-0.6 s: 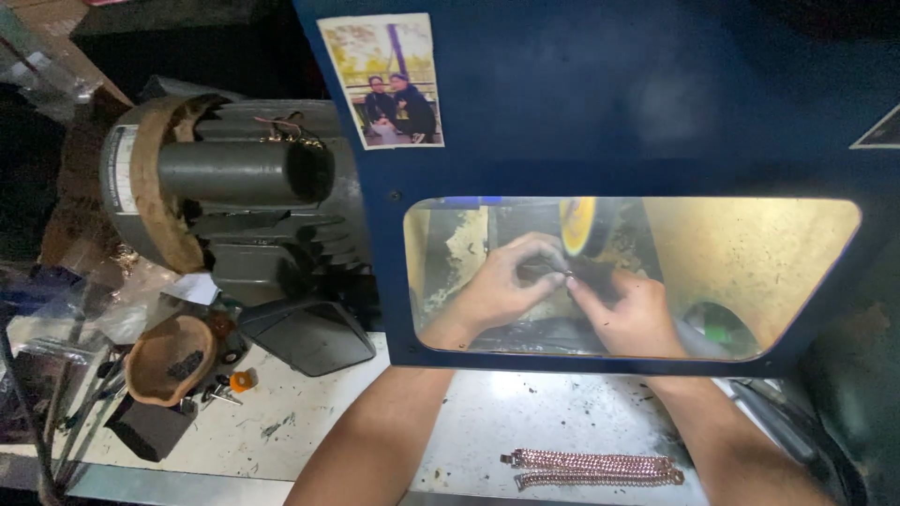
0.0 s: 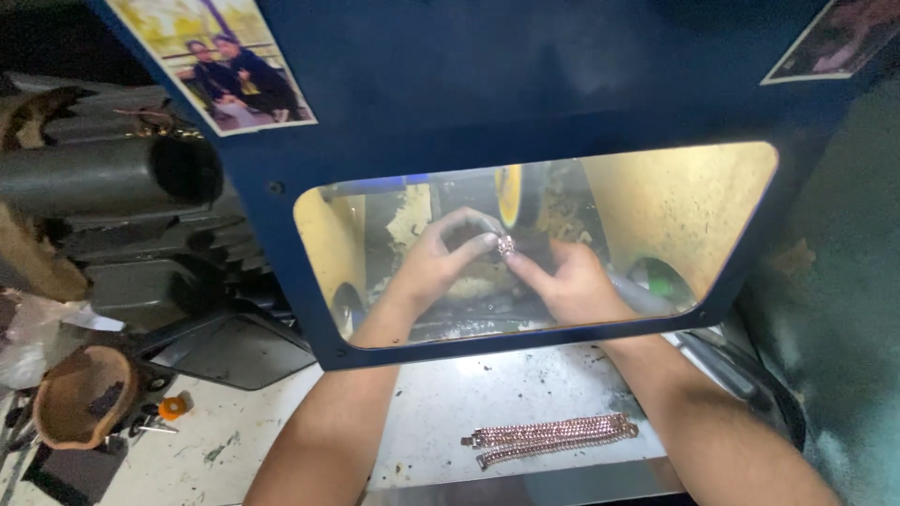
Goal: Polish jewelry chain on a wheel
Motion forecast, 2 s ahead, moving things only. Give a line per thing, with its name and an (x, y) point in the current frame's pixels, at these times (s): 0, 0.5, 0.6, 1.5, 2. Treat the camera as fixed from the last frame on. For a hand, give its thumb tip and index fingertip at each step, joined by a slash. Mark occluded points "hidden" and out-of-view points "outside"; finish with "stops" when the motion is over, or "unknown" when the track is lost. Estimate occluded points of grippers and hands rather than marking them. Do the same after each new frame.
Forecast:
rose-gold chain bracelet: (505, 246) (504, 247) (504, 243) (504, 270) (500, 272)
left hand: (501, 237)/(501, 229) (510, 234)/(503, 230) (507, 229)/(504, 228) (511, 252)/(508, 251) (518, 266)/(510, 265)
right hand: (493, 259)/(502, 268) (491, 255)/(498, 265) (488, 253)/(498, 265) (490, 272)/(533, 266) (482, 281)/(524, 269)

